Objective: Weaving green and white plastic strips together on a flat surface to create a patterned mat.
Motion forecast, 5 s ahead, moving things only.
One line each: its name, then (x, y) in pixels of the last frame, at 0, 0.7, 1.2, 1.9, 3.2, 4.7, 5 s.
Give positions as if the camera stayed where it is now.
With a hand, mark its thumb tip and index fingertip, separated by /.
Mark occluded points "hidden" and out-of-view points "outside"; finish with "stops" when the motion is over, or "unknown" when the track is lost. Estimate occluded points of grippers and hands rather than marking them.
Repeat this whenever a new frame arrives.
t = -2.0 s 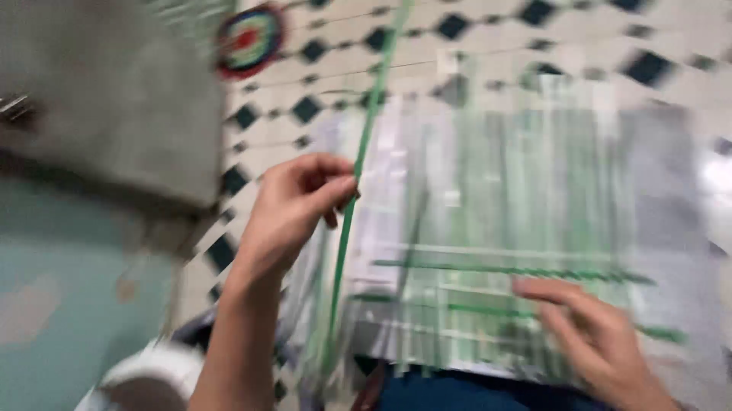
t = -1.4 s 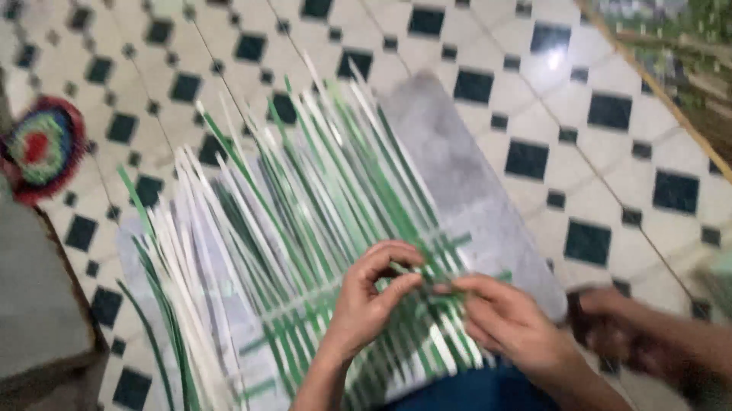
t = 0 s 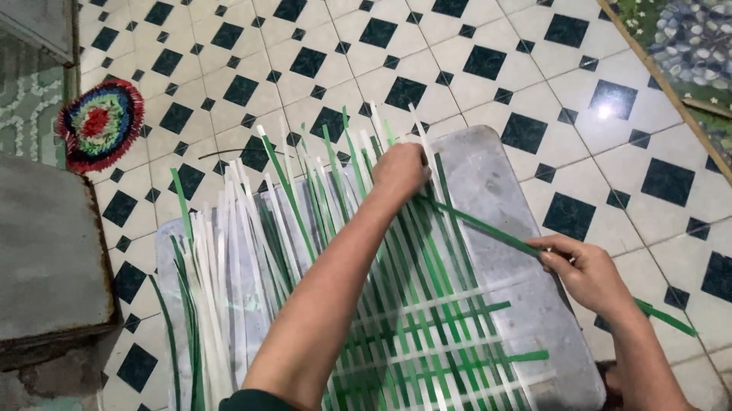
long green plastic strip: (547, 256) (544, 236) (555, 253) (562, 237) (565, 251) (550, 243) (553, 243)
left hand: (422, 172)/(423, 173) (432, 168)/(435, 177) (426, 171)/(427, 180) (388, 149)/(386, 146) (391, 153)/(401, 129) (391, 141)/(394, 126) (384, 134)/(392, 128)
right hand: (544, 258)/(528, 246) (502, 228)/(491, 207) (493, 211)/(485, 209) (478, 227)/(471, 230) (483, 231)/(477, 232) (478, 233)/(473, 237) (478, 233)/(474, 237)

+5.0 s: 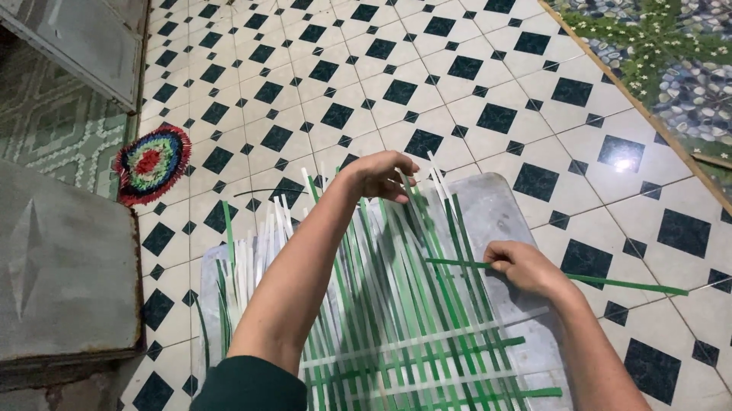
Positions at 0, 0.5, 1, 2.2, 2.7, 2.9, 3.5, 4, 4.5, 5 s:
long green plastic strip: (560, 276) (559, 276) (563, 278) (557, 293) (543, 259) (546, 259) (549, 270) (559, 279) (553, 281) (549, 285)
left hand: (410, 177)/(416, 172) (408, 186)/(406, 182) (418, 177)/(413, 171) (429, 211)/(428, 213) (412, 211)/(429, 209) (412, 202)/(408, 176) (411, 214)/(408, 195) (401, 217)/(402, 204) (415, 205)/(412, 176) (414, 226)/(401, 206)
right hand: (492, 266)/(488, 270) (493, 266)/(488, 270) (493, 267)/(489, 269) (493, 254)/(490, 256) (478, 266)/(474, 265) (482, 270)/(476, 264) (481, 276)/(481, 278) (487, 265)/(484, 271) stops

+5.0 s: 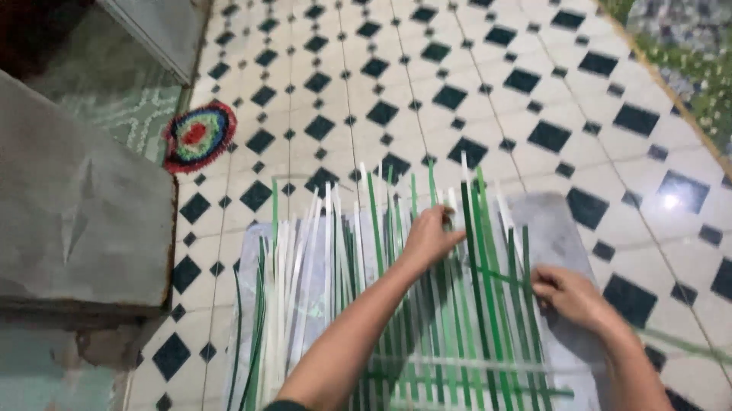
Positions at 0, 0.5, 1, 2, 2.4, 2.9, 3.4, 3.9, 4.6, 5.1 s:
long green plastic strip: (606, 317) (609, 309) (613, 315) (604, 298) (599, 296) (595, 295) (599, 299) (601, 296) (607, 300) (615, 304)
left hand: (468, 232)/(454, 210) (447, 218)/(457, 204) (456, 231)/(455, 236) (450, 260)/(452, 256) (441, 264)/(443, 253) (428, 270)/(434, 273) (439, 245)/(447, 233) (442, 242)/(444, 238) (450, 240)/(452, 241) (441, 263)/(450, 251)
right hand: (535, 286)/(532, 293) (534, 293)/(529, 298) (531, 290)/(524, 289) (526, 294)/(516, 286) (523, 291)/(515, 285) (525, 290)/(514, 293) (526, 293)/(519, 300) (523, 295)/(516, 287) (524, 294)/(520, 290) (524, 293)/(514, 280)

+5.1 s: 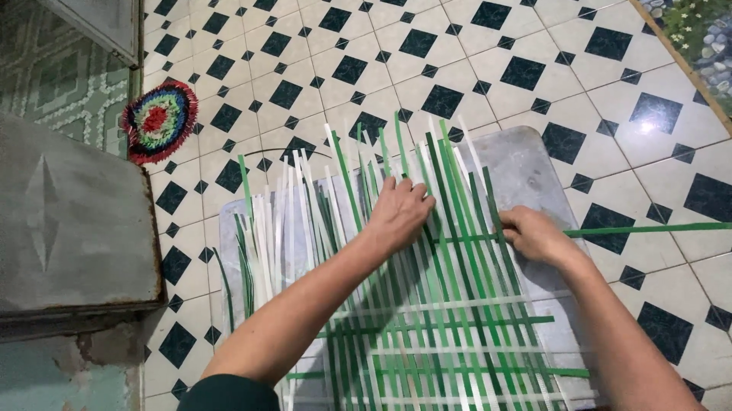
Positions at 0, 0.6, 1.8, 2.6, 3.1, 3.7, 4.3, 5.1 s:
long green plastic strip: (583, 232) (569, 233) (533, 222) (528, 230) (534, 235) (543, 245) stops
left hand: (414, 217)/(422, 204) (415, 228)/(427, 220) (415, 235)/(420, 231) (406, 230)/(420, 222) (398, 200)/(391, 196) (390, 205)/(387, 202) (390, 221)/(391, 218) (385, 231)/(384, 236)
right hand: (497, 234)/(487, 223) (500, 237)/(487, 229) (503, 231)/(502, 232) (420, 259)/(420, 250) (416, 254)/(421, 251) (421, 248)/(427, 248) (410, 259)/(422, 254) (415, 253)/(425, 251)

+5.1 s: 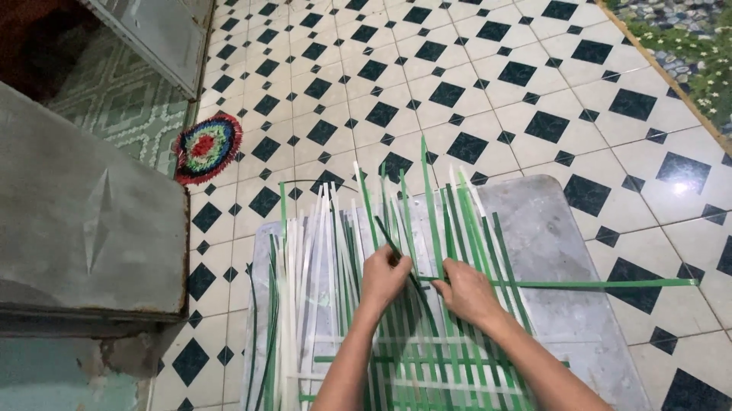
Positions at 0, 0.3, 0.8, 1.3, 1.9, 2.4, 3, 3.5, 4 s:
long green plastic strip: (556, 284) (556, 285) (555, 281) (554, 279) (551, 278) (548, 278) (547, 279) (539, 276) (507, 272)
left hand: (409, 258)/(407, 263) (408, 262)/(421, 253) (414, 267)/(407, 265) (413, 267)/(412, 268) (402, 283)/(404, 279) (403, 287)/(398, 276) (406, 283)/(408, 278) (405, 286)/(409, 287) (385, 292)/(386, 292)
right hand: (435, 283)/(445, 282) (424, 286)/(445, 284) (428, 286)/(445, 284) (430, 284)/(446, 281) (422, 279)/(446, 283) (417, 286)/(445, 281) (422, 286)/(444, 286) (430, 288)/(443, 284) (423, 287)/(433, 273)

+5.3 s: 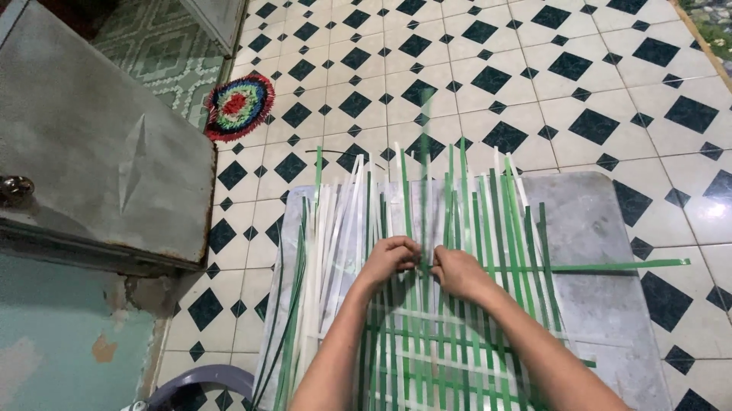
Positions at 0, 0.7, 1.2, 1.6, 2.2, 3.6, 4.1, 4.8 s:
long green plastic strip: (549, 268) (551, 264) (550, 263) (523, 262) (512, 275) (513, 282) (512, 275) (513, 271)
left hand: (412, 251)/(421, 250) (414, 253)/(413, 249) (415, 269)/(421, 263) (397, 273)/(406, 271) (389, 279)/(394, 278) (385, 251)/(391, 244) (381, 257)/(394, 245) (386, 264)/(379, 264)
right hand: (433, 272)/(436, 268) (430, 270)/(438, 271) (435, 268)/(437, 268) (438, 266)/(433, 262) (436, 280)/(437, 277) (409, 273)/(414, 271) (399, 281)/(413, 278) (405, 278)/(416, 278)

